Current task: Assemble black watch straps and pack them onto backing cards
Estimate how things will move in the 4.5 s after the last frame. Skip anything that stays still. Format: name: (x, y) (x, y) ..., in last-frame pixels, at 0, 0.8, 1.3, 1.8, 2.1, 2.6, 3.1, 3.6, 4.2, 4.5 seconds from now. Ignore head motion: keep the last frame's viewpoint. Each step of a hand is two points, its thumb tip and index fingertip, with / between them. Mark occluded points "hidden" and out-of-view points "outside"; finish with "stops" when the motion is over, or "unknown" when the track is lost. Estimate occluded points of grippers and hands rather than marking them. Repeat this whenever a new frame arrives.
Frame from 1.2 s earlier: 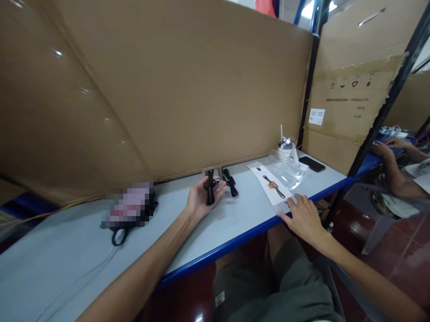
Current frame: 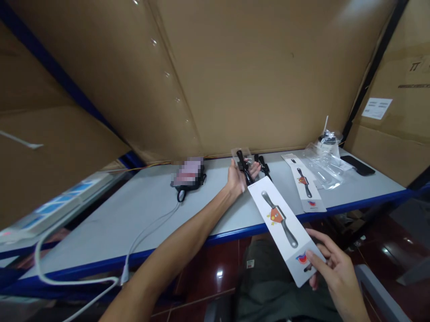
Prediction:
black tool in clear blister: (244, 166) (245, 167) (245, 167) (246, 167) (247, 168) (246, 168) (247, 162) (241, 160) (240, 157) (240, 164)
white printed backing card: (279, 222) (276, 231) (283, 231) (289, 222) (283, 228) (279, 230) (270, 204) (272, 185) (238, 179) (232, 168)
left hand: (232, 160)/(246, 159) (236, 158)/(249, 159) (234, 158)/(249, 158) (236, 158)/(251, 159) (237, 161)/(252, 159) (237, 161)/(250, 159) (238, 161)/(252, 162) (234, 161)/(250, 160) (236, 160)/(254, 158) (240, 158)/(255, 160)
right hand: (306, 249)/(304, 231) (303, 268)/(294, 248) (312, 260)/(296, 254) (319, 253)/(303, 247) (312, 258)/(304, 253) (304, 260)/(298, 254) (280, 228)/(278, 222) (280, 206)/(280, 196) (264, 189)/(257, 183) (257, 173)/(253, 168)

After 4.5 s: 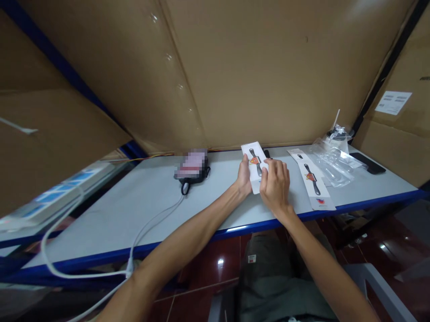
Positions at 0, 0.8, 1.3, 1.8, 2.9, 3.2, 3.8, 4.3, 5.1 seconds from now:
black tool in clear blister: (245, 158) (243, 179) hidden hidden hidden hidden hidden hidden hidden
white printed backing card: (256, 163) (240, 164) (244, 148) (235, 164) stops
black two-handled tool: (272, 165) (272, 165) (272, 165) (272, 165) (272, 165) (272, 165) (272, 165) (274, 164) (272, 151)
clear plastic blister shell: hidden hidden hidden hidden (343, 169) (344, 153) (253, 144) (239, 142) (264, 158)
left hand: (246, 152)/(262, 155) (236, 150)/(243, 150) (244, 151)/(244, 150) (255, 156)/(258, 157) (275, 170)/(276, 171) (278, 163)/(277, 160) (243, 133)/(259, 133) (227, 136)/(243, 131) (255, 146)/(268, 149)
right hand: (266, 168)/(261, 162) (328, 200)/(328, 193) (343, 209)/(342, 203) (305, 196)/(306, 190) (348, 179)/(348, 181) (354, 172)/(349, 176) (287, 174)/(283, 179) (280, 175)/(280, 176) (287, 167)/(280, 165)

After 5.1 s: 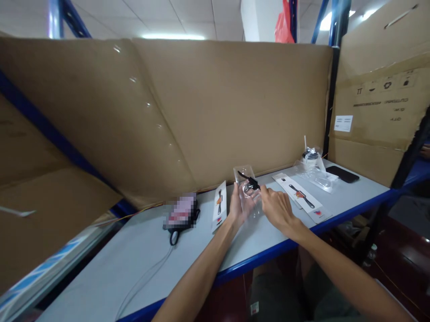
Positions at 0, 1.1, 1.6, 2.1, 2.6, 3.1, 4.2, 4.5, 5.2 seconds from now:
white printed backing card: (300, 195) (300, 195) (300, 195) (300, 195) (298, 195) (302, 194) (267, 264) (267, 259) (252, 206)
black two-handled tool: (252, 182) (270, 174) (261, 177) (247, 192) (248, 195) (244, 194) (238, 192) (240, 192) hidden
clear plastic blister shell: (247, 190) (253, 188) (251, 189) (249, 187) (250, 193) (247, 195) (240, 193) (242, 192) (243, 180)
left hand: (237, 180)/(249, 180) (241, 181)/(255, 178) (237, 182)/(249, 179) (241, 185)/(253, 185) (239, 188)/(250, 186) (233, 186)/(245, 182) (227, 184)/(241, 181) (228, 183)/(242, 181) (237, 188)/(255, 186)
right hand: (266, 194)/(262, 193) (282, 180)/(283, 180) (270, 187)/(271, 184) (239, 211)/(246, 210) (316, 214)/(325, 203) (317, 208)/(322, 211) outside/(271, 317) (290, 311)/(276, 314) (259, 221)/(260, 224)

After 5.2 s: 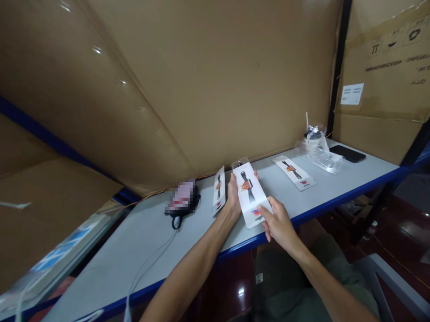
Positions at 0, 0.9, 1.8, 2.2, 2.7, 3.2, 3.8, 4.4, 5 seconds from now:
white printed backing card: (249, 191) (241, 176) (282, 187) (272, 173) stops
right hand: (257, 205)/(259, 208) (253, 184)/(252, 177) (291, 189)/(297, 200) (289, 179)/(290, 177) (293, 183)/(292, 184) (293, 184)/(292, 185) (302, 182)/(299, 181) (308, 181)/(306, 176) (284, 181)/(286, 180)

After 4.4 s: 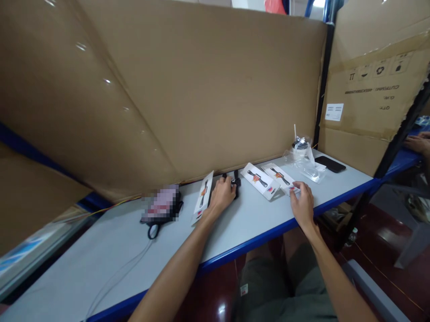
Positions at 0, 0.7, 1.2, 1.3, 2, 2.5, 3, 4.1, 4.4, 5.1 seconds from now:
white printed backing card: (203, 196) (203, 196) (205, 178) (205, 178) (202, 180) (195, 198) stops
white printed backing card: (259, 180) (260, 180) (243, 182) (230, 184) (215, 187) (214, 189) stops
clear plastic blister shell: (309, 169) (309, 169) (309, 169) (309, 169) (309, 169) (309, 169) (306, 172) (223, 170) (189, 176) (193, 177)
black two-handled tool: (225, 187) (225, 187) (225, 187) (225, 187) (225, 187) (225, 187) (225, 187) (225, 187) (225, 187) (238, 182)
black two-handled tool: (237, 182) (237, 182) (237, 182) (237, 182) (237, 182) (237, 182) hidden hidden (234, 183) (246, 178)
left hand: (234, 184)/(233, 179) (234, 180)/(235, 176) (208, 188)/(211, 181) (207, 188)/(210, 181) (210, 186)/(206, 186) (219, 171)/(223, 167) (234, 175)/(239, 173) (217, 162)/(229, 162) (166, 167)/(189, 163) (173, 168)/(196, 165)
right hand: (293, 189)/(292, 184) (271, 189)/(273, 187) (247, 190)/(245, 189) (236, 194)/(234, 193) (209, 207)/(213, 207) (321, 168)/(325, 161) (316, 169)/(314, 167) (238, 193)/(238, 193) (237, 184)/(236, 179) (238, 191)/(237, 190)

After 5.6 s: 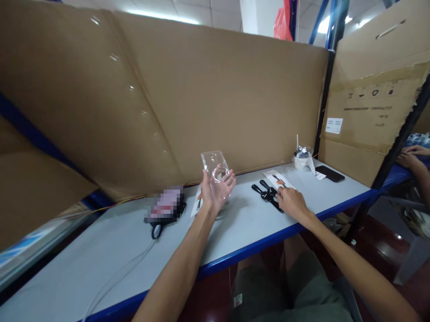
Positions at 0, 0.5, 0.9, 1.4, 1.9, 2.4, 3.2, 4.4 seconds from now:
white printed backing card: (279, 182) (279, 182) (279, 182) (279, 182) (279, 182) (279, 182) (284, 184) (276, 200)
clear plastic blister shell: (217, 174) (229, 177) (234, 179) (244, 187) (243, 192) (241, 193) (241, 192) (241, 189)
black two-handled tool: (266, 196) (265, 198) (272, 199) (252, 181) (242, 192) (242, 193) (241, 192) (238, 188)
left hand: (204, 167)/(222, 164) (217, 168)/(235, 165) (224, 171)/(239, 171) (239, 179)/(248, 179) (234, 185)/(246, 184) (231, 185)/(243, 185) (231, 184)/(243, 185) (229, 182)/(241, 180)
right hand: (276, 195)/(277, 195) (280, 208)/(279, 201) (280, 208)/(278, 208) (260, 194)/(256, 188) (265, 198)/(261, 198) (290, 199)/(290, 197) (288, 199)/(297, 190) (296, 230)/(294, 240)

